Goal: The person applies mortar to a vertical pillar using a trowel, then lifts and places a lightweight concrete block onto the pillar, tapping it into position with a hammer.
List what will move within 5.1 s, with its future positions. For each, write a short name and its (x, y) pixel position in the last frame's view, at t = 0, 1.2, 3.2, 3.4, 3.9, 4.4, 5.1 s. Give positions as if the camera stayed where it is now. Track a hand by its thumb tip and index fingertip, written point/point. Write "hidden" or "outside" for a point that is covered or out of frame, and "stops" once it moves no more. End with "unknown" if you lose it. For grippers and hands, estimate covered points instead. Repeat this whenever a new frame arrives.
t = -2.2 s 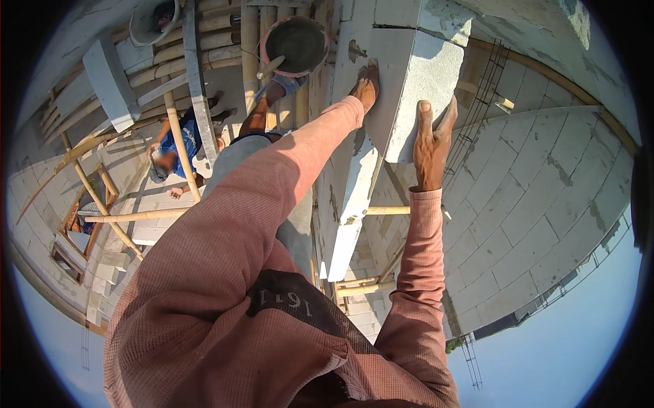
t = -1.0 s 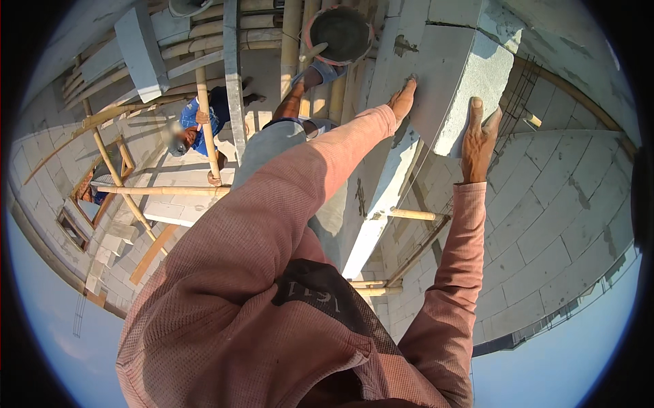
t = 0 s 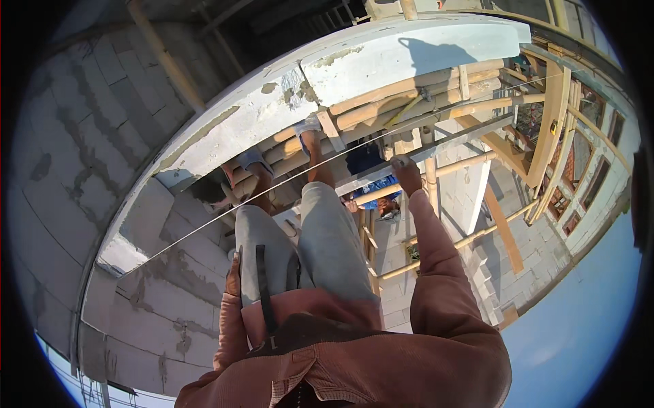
yellow-handled claw hammer: (407, 108) (408, 176) (292, 234) (179, 149) (90, 122) (91, 167) (175, 241)
white lightweight concrete block: (138, 226) (138, 226) (138, 226) (138, 226) (128, 192) (132, 203) hidden
left hand: (234, 255)/(245, 251) (189, 291)/(195, 298) (147, 280)/(146, 264) (176, 256)/(184, 228) (164, 196)/(171, 167) (163, 202)/(166, 175) unknown
right hand: (392, 160)/(394, 160) (391, 194)/(382, 200) (291, 310)/(297, 300) (193, 338)/(215, 319) (82, 196)/(93, 181) (111, 255)/(105, 233) (174, 301)/(171, 281)

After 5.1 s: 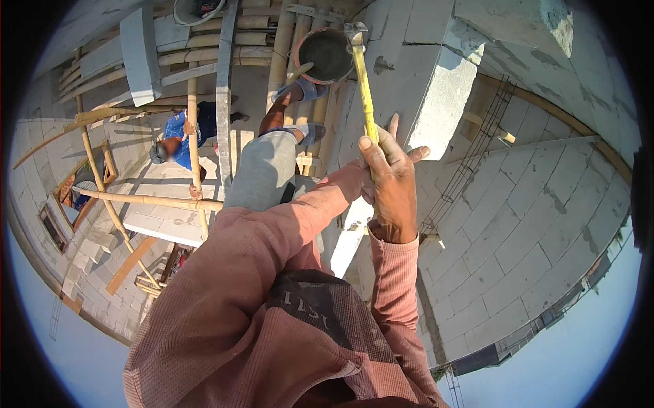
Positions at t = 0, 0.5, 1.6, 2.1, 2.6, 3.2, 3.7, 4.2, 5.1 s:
yellow-handled claw hammer: (364, 84) (373, 67) (454, 127) (444, 121) (467, 208) (430, 185) (431, 184) (424, 178) (412, 177)
white lightweight concrete block: hidden hidden (424, 100) (430, 100) (437, 110) (419, 128) (415, 114) (395, 101) (423, 96)
right hand: (371, 136)/(375, 124) (379, 95)/(376, 93) (441, 169)/(425, 166) (421, 169)/(423, 161) (444, 233)/(425, 222) (403, 215)/(396, 210) (407, 218)/(403, 216) (402, 214)/(400, 213) (390, 217)/(387, 213)

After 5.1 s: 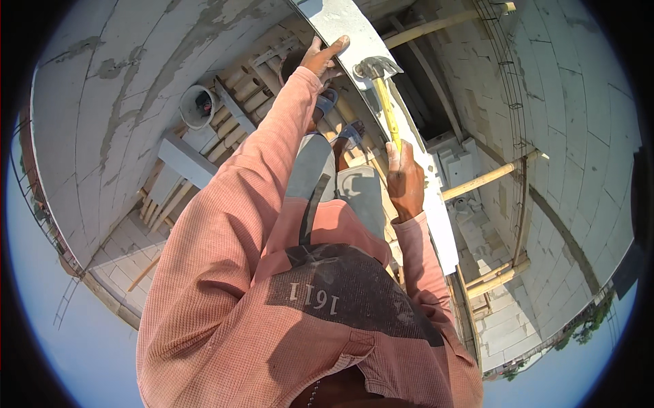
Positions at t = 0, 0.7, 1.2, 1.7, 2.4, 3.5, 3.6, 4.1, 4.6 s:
yellow-handled claw hammer: (385, 102) (394, 53) (470, 171) (440, 129) (390, 179) (313, 108) (327, 95) (300, 97) (300, 97)
wooden-handled mortar trowel: (294, 92) (294, 92) (294, 92) (294, 92) (294, 92) (294, 92) (294, 92) (292, 85) (314, 76)
white lightweight concrete block: (349, 39) (346, 36) (344, 37) (340, 35) (343, 34) (369, 39) stops
left hand: (341, 41)/(330, 35) (341, 39)/(332, 35) (336, 38)/(327, 32) (332, 41)/(323, 32) (339, 36)/(328, 33) (317, 195)/(295, 181) (320, 192)/(298, 178) (327, 189)/(304, 175) (326, 190)/(303, 175)
right hand: (393, 149)/(397, 148) (383, 103)/(390, 106) (421, 166)/(410, 164) (381, 124)/(371, 127) (376, 225)/(380, 224) (333, 118)/(334, 110) (342, 112)/(343, 104) (298, 95)/(300, 101) (336, 88)/(345, 85)

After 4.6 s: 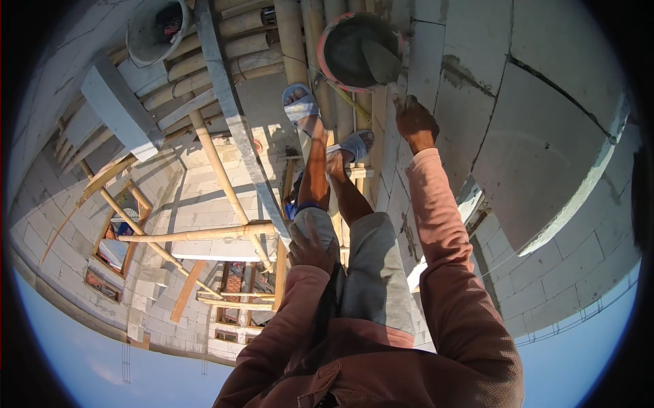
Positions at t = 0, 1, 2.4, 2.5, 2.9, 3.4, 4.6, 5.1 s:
wooden-handled mortar trowel: (390, 80) (378, 66) (519, 163) (532, 181) (503, 200) (490, 135) (420, 128) (361, 66)
left hand: (332, 243)/(307, 214) (327, 242)/(303, 213) (322, 232)/(296, 201) (323, 232)/(297, 199) (320, 231)/(296, 199) (318, 228)/(294, 197) (322, 233)/(297, 202) (322, 236)/(300, 209)
right hand: (396, 104)/(408, 107) (390, 72)/(391, 68) (474, 202)/(471, 175) (485, 223)/(479, 196) (458, 231)/(456, 204) (441, 163)/(459, 150) (408, 167)/(421, 151) (367, 76)/(369, 69)

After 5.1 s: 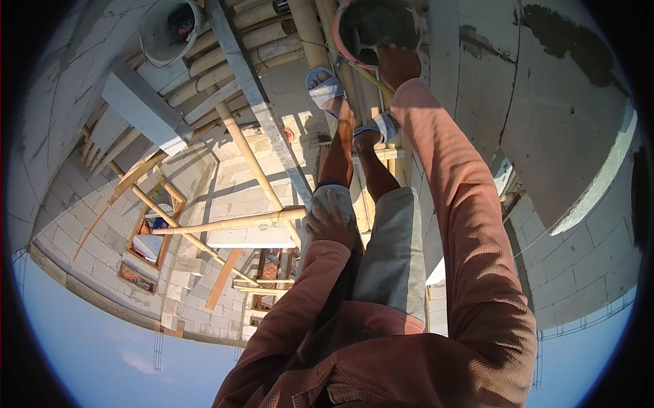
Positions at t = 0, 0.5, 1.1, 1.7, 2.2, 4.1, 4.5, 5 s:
wooden-handled mortar trowel: (378, 46) (385, 60) (508, 148) (518, 124) (513, 104) (501, 173) (492, 163) (410, 119)
right hand: (384, 55)/(386, 48) (390, 92)/(397, 80) (481, 174)/(470, 156) (494, 156)/(482, 136) (485, 132)/(477, 118) (465, 190)/(466, 179) (461, 186)/(467, 175) (411, 150)/(421, 139)

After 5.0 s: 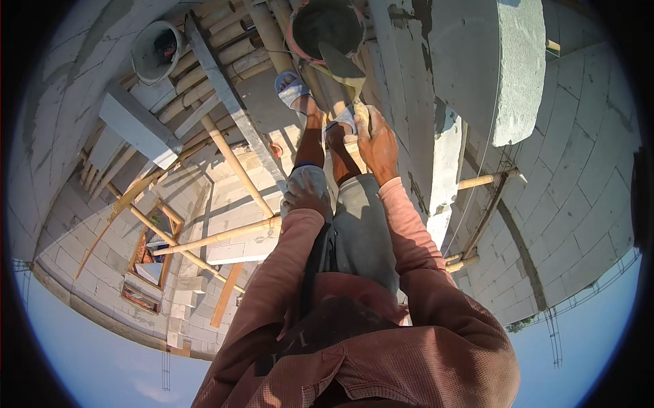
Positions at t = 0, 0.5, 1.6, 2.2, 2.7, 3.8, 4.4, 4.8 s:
yellow-handled claw hammer: (323, 70) (323, 70) (323, 70) (323, 70) (323, 70) (302, 75) (378, 172) (378, 177)
wooden-handled mortar trowel: (352, 88) (320, 47) (430, 109) (442, 126) (334, 60) (313, 52) stops
white lightweight concrete block: (490, 69) (490, 69) (490, 69) (490, 69) (490, 69) (490, 69) (500, 72) (446, 34)
left hand: (324, 195)/(302, 171) (324, 198)/(301, 174) (331, 192)/(308, 168) (328, 191)/(305, 167) (325, 194)/(302, 171) (313, 195)/(288, 172) (544, 93)/(586, 66) (461, 71)/(498, 56)
right hand: (361, 117)/(372, 108) (328, 48)/(329, 41) (410, 140)/(422, 131) (415, 159)/(424, 148) (340, 66)/(334, 72) (317, 90)/(320, 86) (370, 188)/(372, 180) (360, 201)/(359, 193)

